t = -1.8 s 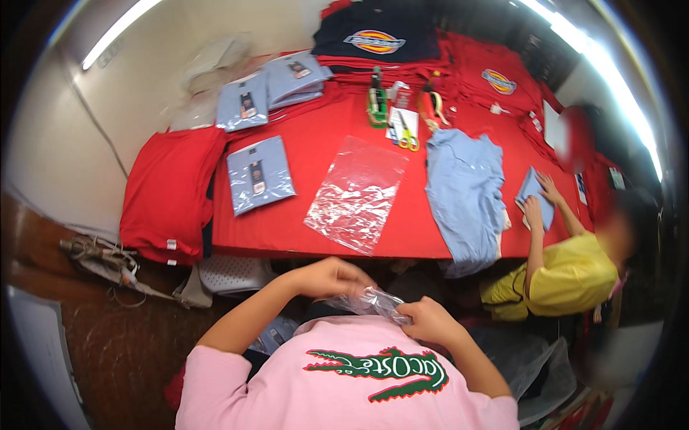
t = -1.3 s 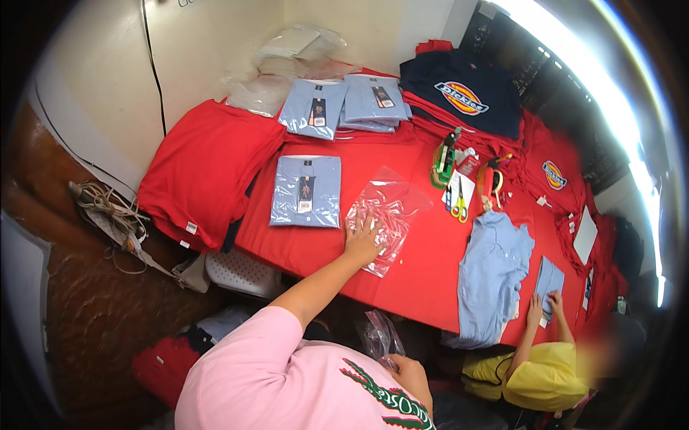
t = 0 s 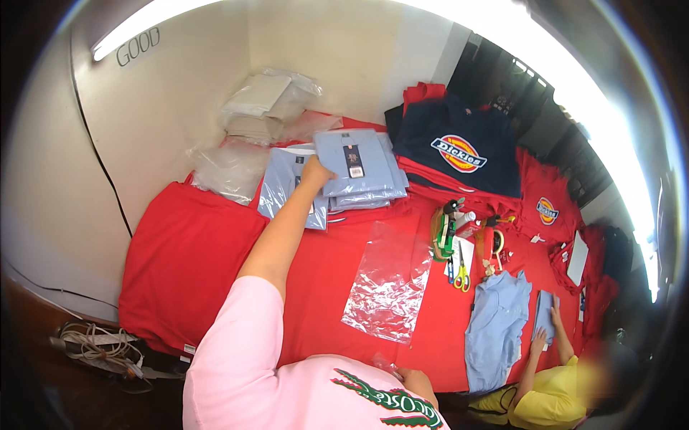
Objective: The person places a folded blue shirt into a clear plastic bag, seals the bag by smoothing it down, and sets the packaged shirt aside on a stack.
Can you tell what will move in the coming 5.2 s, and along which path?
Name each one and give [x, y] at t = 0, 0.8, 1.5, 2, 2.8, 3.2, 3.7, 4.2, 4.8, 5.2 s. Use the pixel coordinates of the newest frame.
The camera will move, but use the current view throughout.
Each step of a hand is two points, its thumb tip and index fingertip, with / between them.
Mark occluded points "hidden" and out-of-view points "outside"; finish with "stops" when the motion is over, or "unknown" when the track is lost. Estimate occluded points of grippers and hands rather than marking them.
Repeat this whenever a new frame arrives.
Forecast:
clear plastic bag: [385, 365] [394, 369] [425, 404] [434, 409] [436, 416] [422, 410] [404, 384] [401, 379] stops
packaged blue shirt: [355, 161] [341, 208] [341, 208] [341, 208] [341, 208] [341, 208] [341, 208] [322, 286] [305, 174] [312, 165]
left hand: [338, 171]/[324, 159] [355, 347]/[362, 341] unknown
right hand: [392, 378]/[395, 375] [396, 379]/[401, 374] [424, 416]/[427, 411] [430, 422]/[434, 417] [438, 427]/[436, 424] [422, 424]/[423, 423] [398, 399]/[401, 396] [386, 389]/[389, 390] stops

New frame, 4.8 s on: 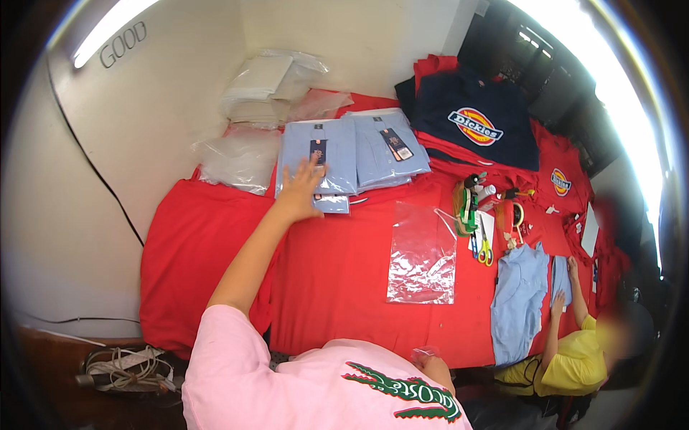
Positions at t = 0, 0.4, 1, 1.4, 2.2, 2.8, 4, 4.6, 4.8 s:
clear plastic bag: [424, 355] [426, 356] [426, 358] [443, 385] [456, 395] [440, 400] [433, 396] [421, 408] [415, 408]
left hand: [318, 219]/[328, 164] [328, 181]/[334, 154] [398, 323]/[420, 286] [421, 378]/[423, 369] [434, 393]/[440, 386] [414, 407]/[411, 405] [412, 402]/[412, 394] [401, 414]/[393, 408] [400, 418]/[390, 410]
right hand: [413, 364]/[416, 362] [416, 365]/[420, 364] [427, 365]/[427, 358] [455, 387]/[456, 378] [471, 400]/[470, 398] [463, 397]/[463, 396] [450, 401]/[450, 396] [441, 411]/[443, 404] [436, 410]/[436, 405]

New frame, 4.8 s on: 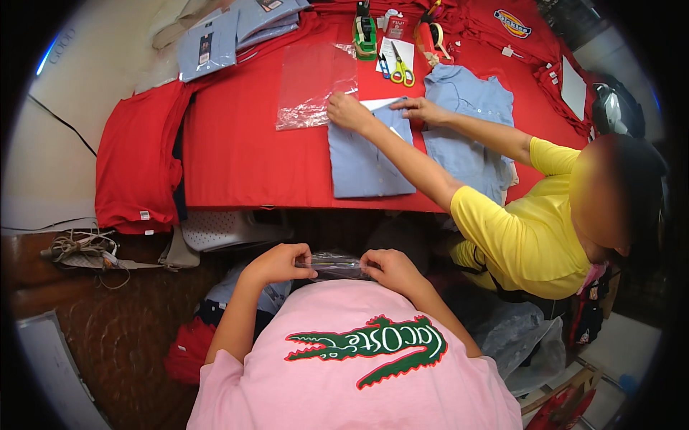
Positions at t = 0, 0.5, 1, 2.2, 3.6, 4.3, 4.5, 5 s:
clear plastic bag: [335, 264] [355, 248] [369, 212] [352, 254] [351, 231] [350, 231] [352, 231] [352, 221]
folded blue shirt with tag: [369, 150] [369, 150] [369, 150] [369, 150] [359, 175] stops
left hand: [314, 277]/[304, 266] [328, 246]/[323, 241] [336, 186]/[332, 183] [341, 269]/[336, 267] [306, 216]/[306, 213] [314, 203]/[316, 201] [313, 208]/[316, 205] [315, 193]/[314, 189]
right hand: [367, 271]/[367, 264] [388, 250]/[388, 245] [404, 195]/[410, 190] [350, 268]/[352, 244] [387, 212]/[391, 209] [393, 229]/[397, 224] [394, 236]/[397, 232] [398, 214]/[401, 209]

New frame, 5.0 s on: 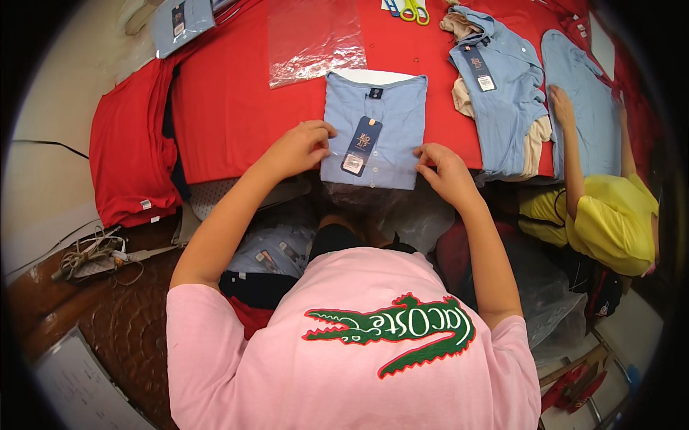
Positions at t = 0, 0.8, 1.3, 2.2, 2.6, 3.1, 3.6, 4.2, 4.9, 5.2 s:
clear plastic bag: [369, 181] [370, 165] [374, 148] [350, 79] [350, 96] [354, 99] [353, 101] [354, 98] [357, 103] [355, 104]
folded blue shirt with tag: [374, 130] [373, 130] [374, 136] [349, 62] [350, 88] [353, 90] [353, 89] [354, 90] [353, 96] [353, 97]
left hand: [325, 152]/[323, 148] [331, 118]/[327, 113] [333, 99]/[331, 94] [298, 156]/[293, 150] [317, 109]/[321, 94] [357, 87]/[359, 63] [343, 141]/[357, 114] [331, 150]/[338, 156] [359, 148]/[360, 148] [363, 142]/[370, 140]
right hand: [421, 171]/[425, 165] [422, 131]/[426, 125] [426, 112]/[432, 105] [426, 164]/[428, 159] [410, 115]/[403, 94] [362, 87]/[372, 61] [374, 118]/[365, 92] [338, 168]/[337, 160] [350, 171]/[347, 166] [361, 170]/[350, 156]

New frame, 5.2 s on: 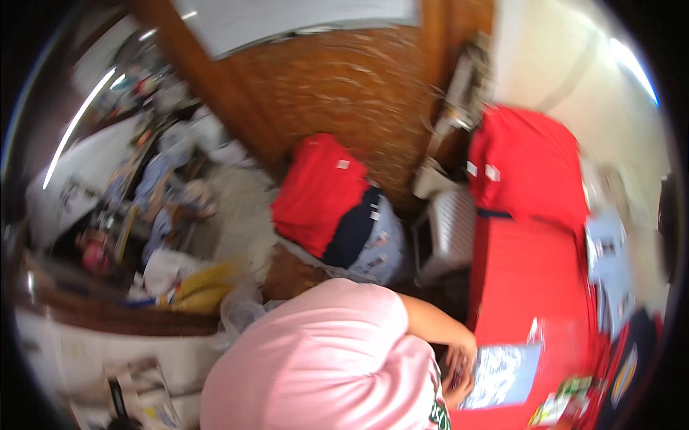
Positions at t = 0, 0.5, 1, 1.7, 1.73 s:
left hand: [467, 371]/[465, 373] [469, 379]/[490, 374] [466, 396]/[485, 403] stops
right hand: [454, 372]/[467, 368] [445, 386]/[449, 386] [428, 385]/[435, 385] [432, 381]/[438, 379] [430, 381]/[436, 379]

